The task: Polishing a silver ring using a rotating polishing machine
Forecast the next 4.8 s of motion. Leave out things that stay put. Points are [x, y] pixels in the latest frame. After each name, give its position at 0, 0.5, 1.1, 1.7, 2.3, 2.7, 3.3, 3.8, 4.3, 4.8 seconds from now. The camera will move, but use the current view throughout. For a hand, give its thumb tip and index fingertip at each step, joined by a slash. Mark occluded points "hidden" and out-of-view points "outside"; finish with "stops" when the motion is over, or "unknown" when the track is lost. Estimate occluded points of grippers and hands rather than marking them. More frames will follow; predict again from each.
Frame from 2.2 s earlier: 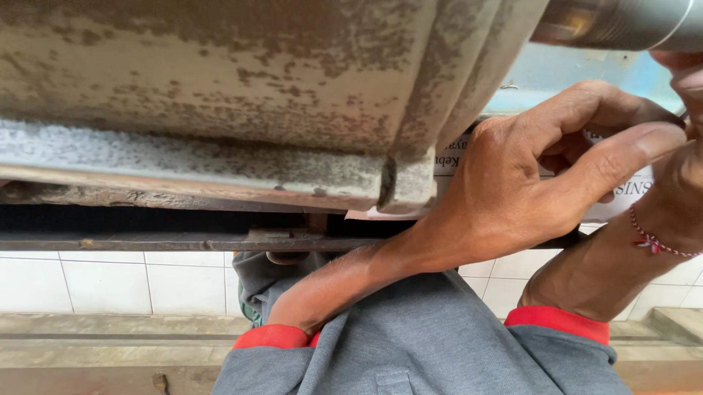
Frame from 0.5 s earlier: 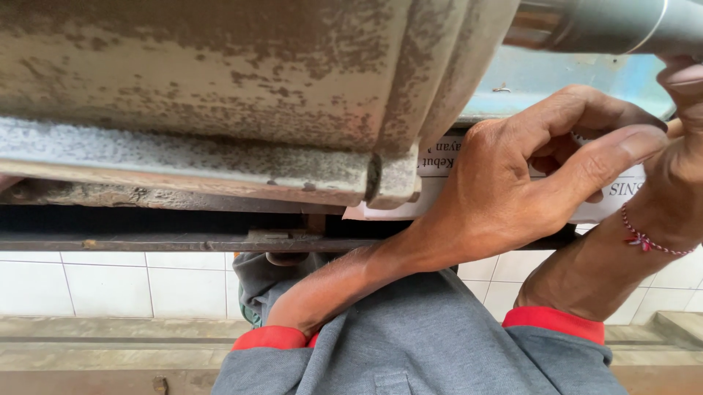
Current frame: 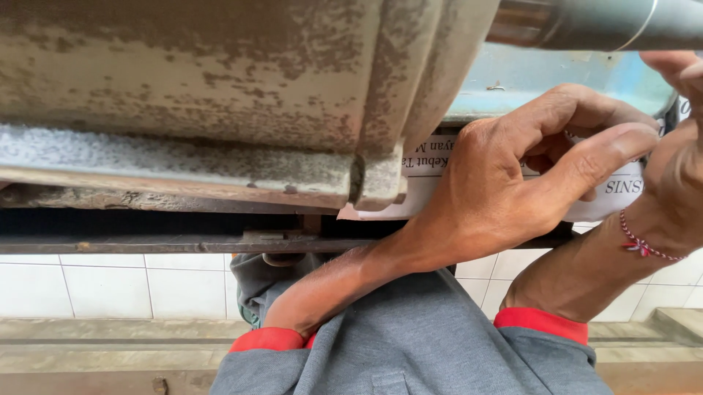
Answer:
silver ring: hidden hidden hidden hidden hidden hidden [691, 49] [693, 47] outside outside
left hand: [631, 142]/[638, 142] [631, 141]/[640, 142] [635, 143]/[643, 143] [633, 142]/[632, 145] [627, 138]/[629, 145] [623, 142]/[625, 141] [618, 143]/[619, 141] [625, 142]/[622, 139] [628, 142]/[632, 135] [625, 140]/[628, 133]
right hand: outside/[684, 77] outside/[673, 95] [688, 73]/[661, 70] [650, 96]/[650, 75] [647, 74]/[630, 98] [643, 67]/[635, 104] [631, 54]/[633, 74] [642, 75]/[636, 101] [702, 66]/outside [702, 83]/outside

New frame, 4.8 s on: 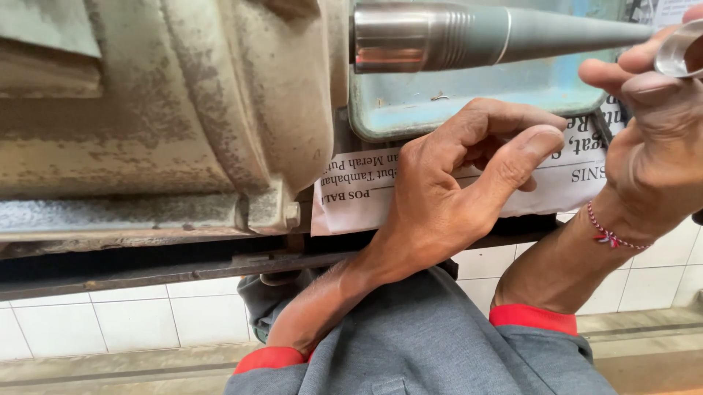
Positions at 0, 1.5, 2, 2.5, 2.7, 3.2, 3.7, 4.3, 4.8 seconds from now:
silver ring: [681, 50] [624, 30] [615, 29] [615, 29] [617, 30] stops
right hand: [641, 72]/[642, 54] [581, 62]/[566, 76] [567, 51]/[571, 69] [581, 53]/[575, 84] [590, 53]/[581, 67] [592, 62]/[586, 81] [593, 59]/[581, 85] [596, 58]/[585, 76] [578, 64]/[571, 71]

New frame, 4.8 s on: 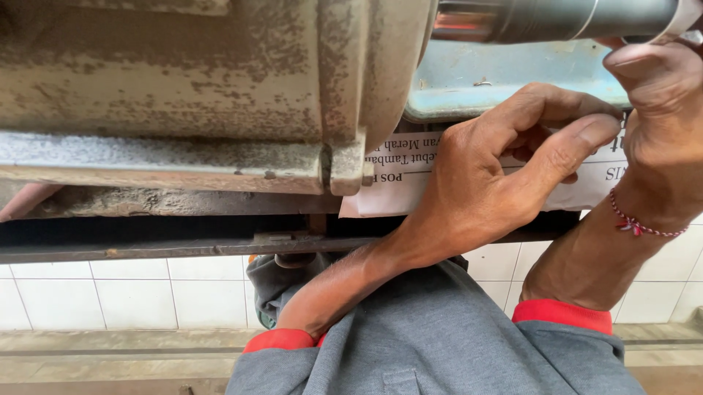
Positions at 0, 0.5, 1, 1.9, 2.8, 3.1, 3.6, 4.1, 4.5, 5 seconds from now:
silver ring: [674, 22] [672, 24] [672, 29] [670, 24] outside outside outside outside outside [685, 38]
right hand: [625, 60]/[616, 67] [619, 58]/[621, 65] [620, 68]/[607, 65] [626, 61]/[623, 72] outside outside outside outside/[680, 43] outside/[689, 34] outside

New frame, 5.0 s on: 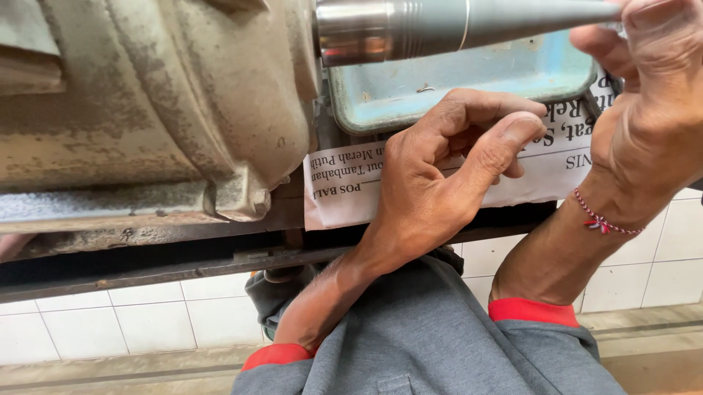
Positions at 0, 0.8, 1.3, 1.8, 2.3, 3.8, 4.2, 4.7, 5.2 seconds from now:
silver ring: [617, 22] [652, 15] [679, 9] [656, 16] [614, 24] [609, 25] [606, 25] [615, 23] [616, 23]
right hand: [648, 2]/[644, 8] [696, 11]/[677, 4] [694, 29]/[668, 9] [640, 41]/[623, 63] [580, 41]/[565, 66] [585, 40]/[558, 74] [588, 43]/[559, 76] [594, 41]/[552, 72] [598, 51]/[544, 63]

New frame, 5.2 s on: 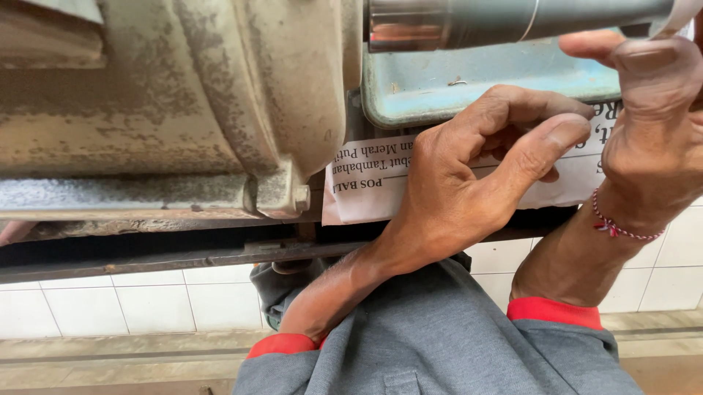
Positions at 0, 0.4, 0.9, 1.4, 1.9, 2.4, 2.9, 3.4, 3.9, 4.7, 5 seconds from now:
silver ring: [672, 19] [662, 23] [653, 23] [663, 25] [660, 26] [648, 27] [664, 27] [672, 31] [668, 32] [657, 31] [654, 33]
right hand: [649, 48]/[586, 59] [646, 53]/[586, 58] [633, 40]/[598, 64] [638, 49]/[590, 66] [632, 42]/[593, 64] [629, 45]/[589, 70] [635, 57]/[592, 76] [638, 71]/[590, 82] [635, 80]/[582, 69] [638, 58]/[586, 61] [633, 53]/[584, 53]

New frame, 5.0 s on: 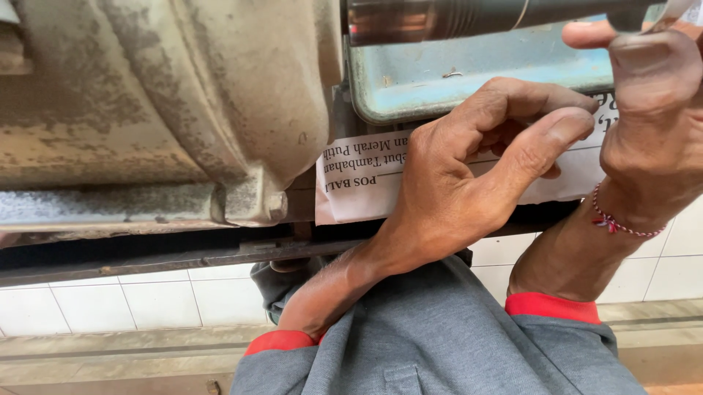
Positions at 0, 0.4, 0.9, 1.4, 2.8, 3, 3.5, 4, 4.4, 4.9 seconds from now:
silver ring: [663, 14] [690, 5] hidden hidden [608, 108] [609, 107] [607, 109] [605, 105] stops
left hand: [572, 126]/[580, 114] [572, 127]/[580, 116] [572, 129]/[581, 119] [573, 129]/[580, 121] [551, 119]/[582, 100] [551, 121]/[576, 98] [558, 134]/[574, 106] [556, 128]/[574, 105] stops
right hand: [640, 36]/[588, 38] [672, 74]/[632, 43] outside/[686, 12] outside [636, 102]/[646, 75] [629, 103]/[642, 77] [649, 118]/[637, 83] [659, 113]/[636, 77] [648, 116]/[630, 77] [638, 106]/[635, 73]

